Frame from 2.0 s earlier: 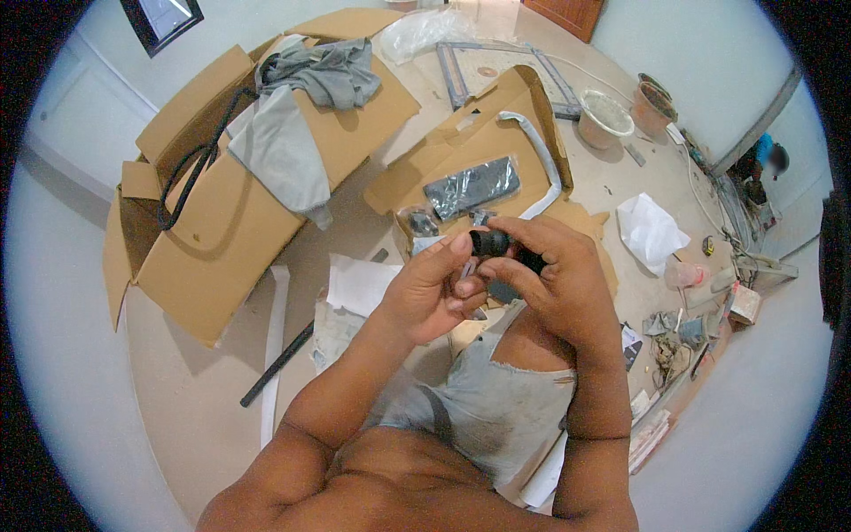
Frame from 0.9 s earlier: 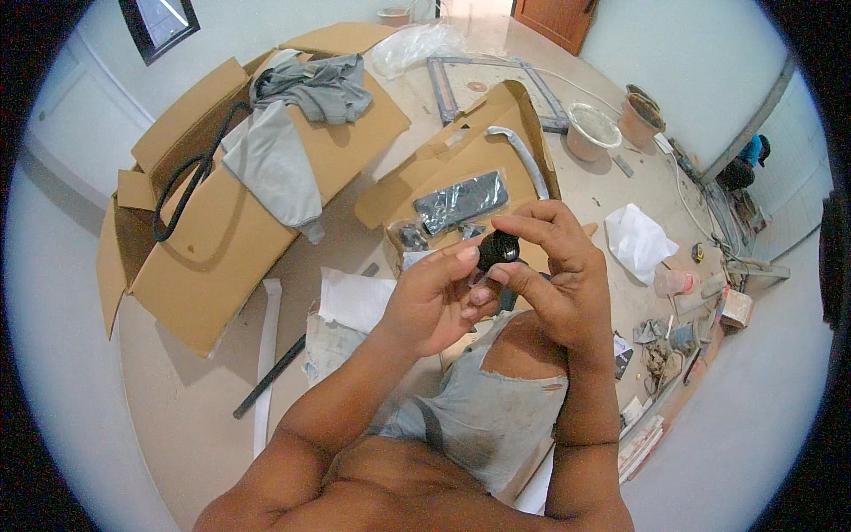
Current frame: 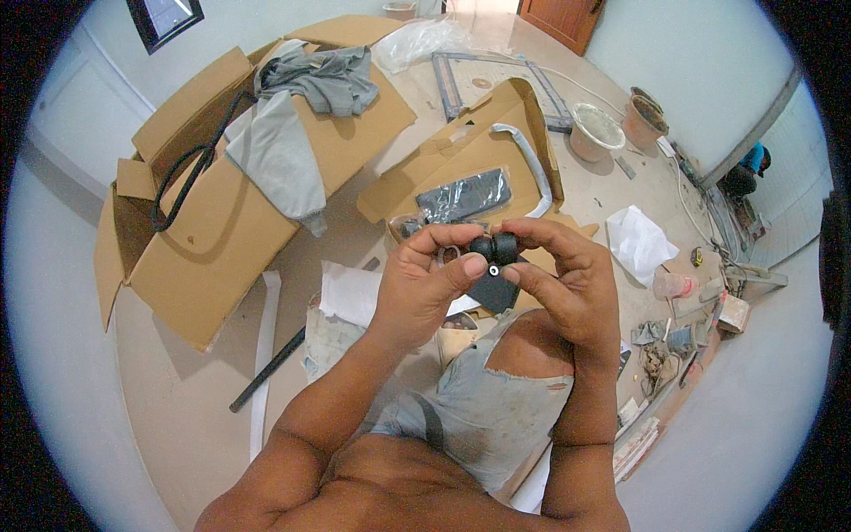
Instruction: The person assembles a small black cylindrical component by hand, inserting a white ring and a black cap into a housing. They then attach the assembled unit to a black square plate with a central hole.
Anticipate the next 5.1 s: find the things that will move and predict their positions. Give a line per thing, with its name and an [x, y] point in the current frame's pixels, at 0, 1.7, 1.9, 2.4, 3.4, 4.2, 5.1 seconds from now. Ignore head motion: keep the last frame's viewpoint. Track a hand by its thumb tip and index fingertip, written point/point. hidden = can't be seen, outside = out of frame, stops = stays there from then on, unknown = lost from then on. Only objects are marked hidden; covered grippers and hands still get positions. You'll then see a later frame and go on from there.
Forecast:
black ball-joint connector: [483, 247] [560, 248] [545, 264] [506, 297] [498, 276] [496, 276] [509, 284]
black collar cap: [505, 247] [567, 235] [545, 255] [508, 290] [496, 276] [496, 275] [509, 288]
white plastic ring: [449, 254] [414, 293] [401, 307] [419, 341] [421, 347] hidden [463, 276]
left hand: [474, 261]/[476, 234] [417, 268]/[436, 268] [400, 291]/[414, 291] [427, 329]/[434, 333] [430, 337]/[436, 343] [433, 339]/[437, 346] [475, 280]/[476, 274]
right hand: [511, 278]/[510, 230] [582, 230]/[561, 217] [554, 248]/[541, 244] [513, 291]/[506, 284] [498, 282]/[501, 269] [495, 282]/[499, 271] [527, 286]/[501, 279]

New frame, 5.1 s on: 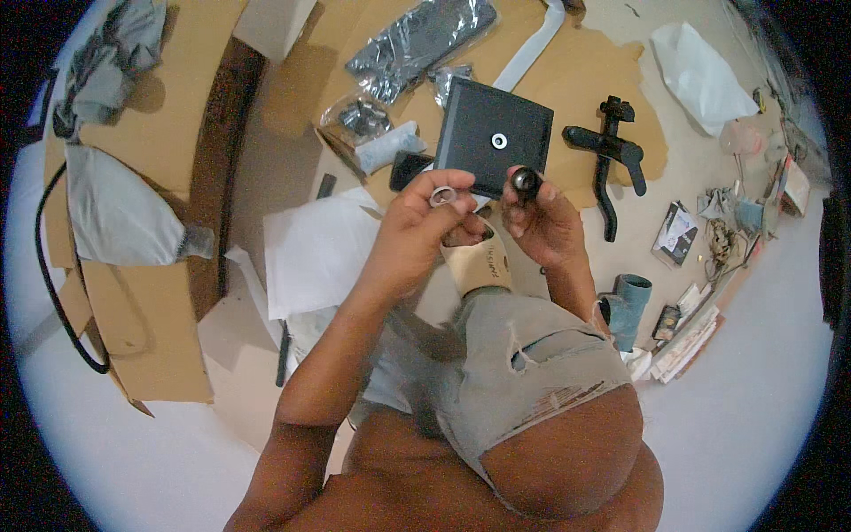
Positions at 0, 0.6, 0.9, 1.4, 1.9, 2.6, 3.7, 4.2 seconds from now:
black ball-joint connector: [525, 181] [497, 182] [484, 195] [502, 189] [488, 195] [492, 198] [506, 200] [495, 198]
black collar cap: [527, 188] [506, 184] [501, 197] [506, 191] [500, 197] [470, 197] [452, 217] [462, 200]
white plastic ring: [443, 197] [450, 185] [467, 192] [476, 196] [482, 192] hidden hidden hidden
left hand: [464, 202]/[465, 181] [453, 178]/[456, 163] [462, 190]/[462, 177] [471, 190]/[471, 184] [478, 188]/[476, 179] [457, 190]/[461, 184] [453, 209]/[460, 199] [464, 197]/[465, 183]
right hand: [558, 184]/[511, 170] [524, 182]/[489, 172] [497, 204]/[474, 182] [526, 189]/[486, 185] [492, 203]/[470, 179] [478, 215]/[477, 180] [488, 220]/[499, 194] [481, 218]/[489, 194]

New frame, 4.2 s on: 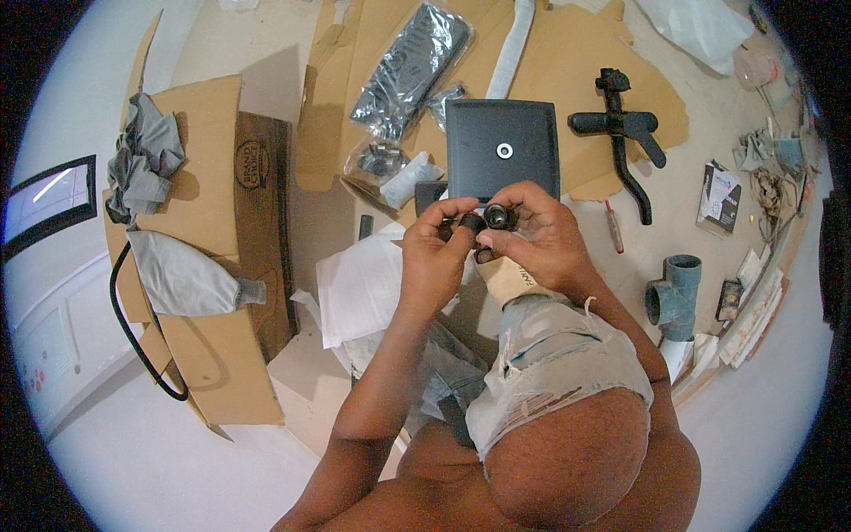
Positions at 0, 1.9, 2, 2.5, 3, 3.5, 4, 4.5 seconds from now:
black ball-joint connector: [497, 215] [489, 213] [488, 213] [489, 217] [488, 223] [488, 227] [485, 227] [478, 220]
black collar cap: [471, 223] [459, 216] [458, 216] [467, 214] [473, 220] [475, 224] [472, 226] [488, 223]
left hand: [472, 220]/[472, 206] [446, 208]/[468, 201] [446, 209]/[467, 202] [449, 211]/[464, 201] [463, 225]/[467, 205] [456, 219]/[467, 209] [454, 221]/[459, 218] [450, 219]/[457, 205]

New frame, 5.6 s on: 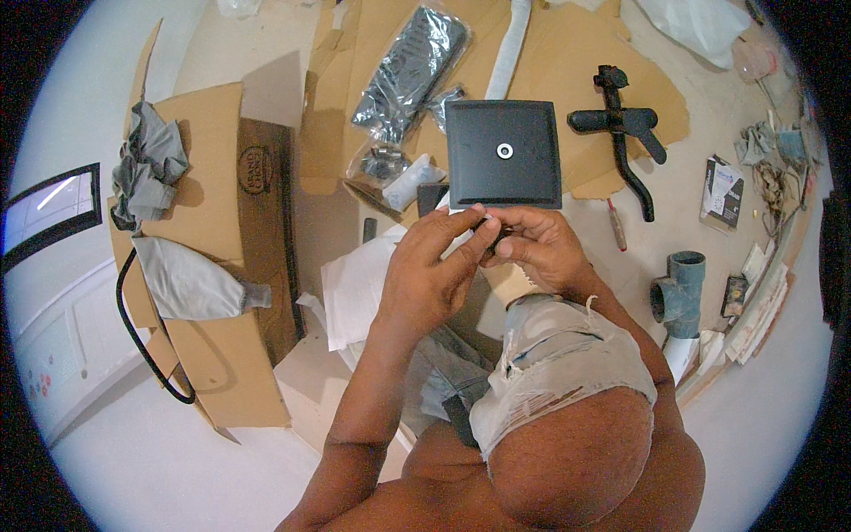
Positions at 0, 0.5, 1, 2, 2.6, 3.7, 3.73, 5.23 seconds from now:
black ball-joint connector: [492, 234] [502, 229] [492, 230] [391, 379] [410, 359] [424, 368] [424, 371] [376, 401]
black collar cap: [500, 238] [512, 232] [505, 228] [403, 387] [419, 365] [433, 374] [434, 377] [400, 404]
white plastic ring: hidden [501, 222] [489, 229] [384, 373] hidden hidden hidden [417, 406]
left hand: [472, 258]/[499, 224] [481, 265]/[500, 235] [483, 241]/[474, 213] [374, 389]/[364, 325] [391, 363]/[381, 323] [406, 371]/[393, 317] [403, 378]/[391, 319] [383, 410]/[371, 366]
right hand: [497, 247]/[478, 216] [511, 248]/[491, 217] [507, 252]/[490, 212] [418, 413]/[384, 369] [431, 379]/[430, 351] [470, 396]/[450, 372] [470, 395]/[448, 372] [445, 439]/[420, 410]

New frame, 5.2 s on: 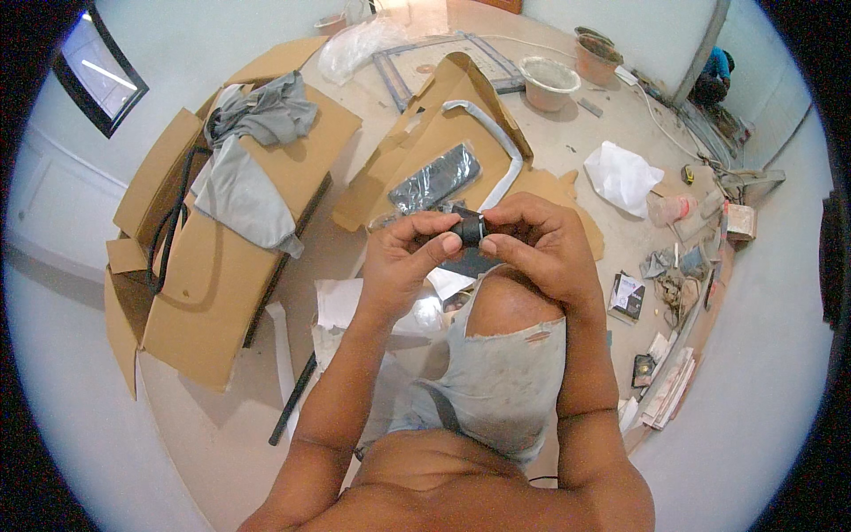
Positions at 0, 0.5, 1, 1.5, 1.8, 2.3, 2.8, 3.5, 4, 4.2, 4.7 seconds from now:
black ball-joint connector: [457, 231] [462, 227] [478, 231] [470, 244] [467, 238] [464, 239] [456, 237] [459, 240] [462, 246] [460, 246] [457, 241]
black collar cap: [472, 230] [474, 226] [482, 233] [474, 244] [467, 239] [473, 241] [476, 237] [477, 236] [481, 246] [479, 243] [457, 239]
white plastic ring: [481, 229] [482, 225] [481, 229] [473, 242] [467, 236] [475, 237] [484, 237] hidden hidden hidden [457, 238]
left hand: [455, 242]/[455, 223] [462, 239]/[461, 210] [468, 239]/[476, 205] [456, 254]/[477, 212] [452, 248]/[472, 214] [460, 255]/[475, 217] [468, 261]/[467, 222] [472, 263]/[462, 227] [458, 267]/[456, 236] [459, 265]/[456, 232] [438, 242]/[459, 225]
right hand: [491, 247]/[486, 224] [485, 246]/[487, 223] [498, 225]/[489, 217] [493, 238]/[485, 229] [490, 237]/[485, 231] [493, 237]/[488, 234] [493, 248]/[487, 221] [494, 252]/[485, 224] [488, 266]/[480, 229] [488, 264]/[482, 228] [478, 263]/[481, 225]

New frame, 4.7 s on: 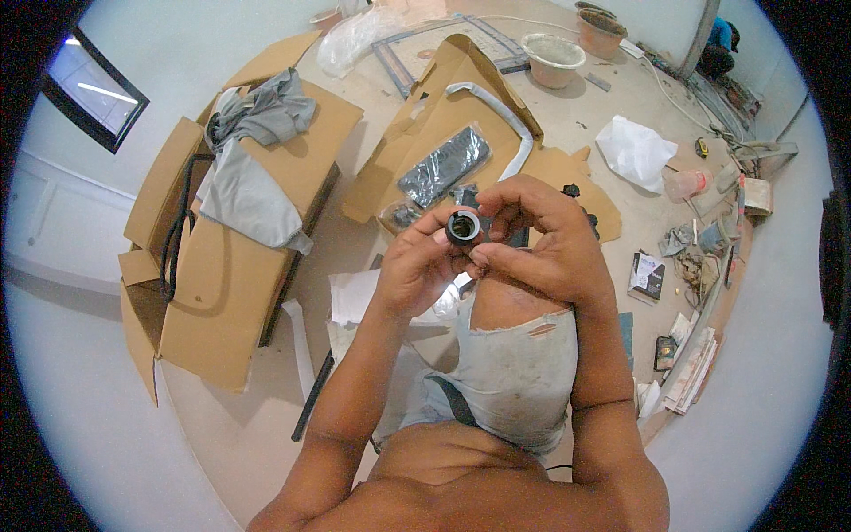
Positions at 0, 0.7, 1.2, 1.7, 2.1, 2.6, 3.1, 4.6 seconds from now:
black ball-joint connector: [463, 227] [469, 235] [471, 233] [476, 227] [472, 218] [478, 217] hidden [487, 219]
black collar cap: [463, 226] [486, 223] [481, 226] [487, 221] [502, 200] [511, 194] [522, 185] hidden
white plastic ring: [463, 225] [489, 222] [485, 226] [488, 221] hidden hidden hidden [499, 213]
left hand: [443, 230]/[465, 211] [448, 235]/[469, 216] [455, 229]/[472, 208] [461, 226]/[476, 205] [454, 222]/[474, 196] [461, 220]/[479, 199] [468, 495]/[533, 485] [475, 229]/[483, 203]
right hand: [485, 250]/[487, 210] [491, 239]/[494, 209] [491, 245]/[484, 212] [495, 239]/[493, 211] [507, 216]/[504, 192] [532, 187]/[510, 192] [546, 177]/[527, 192] [506, 232]/[507, 216]

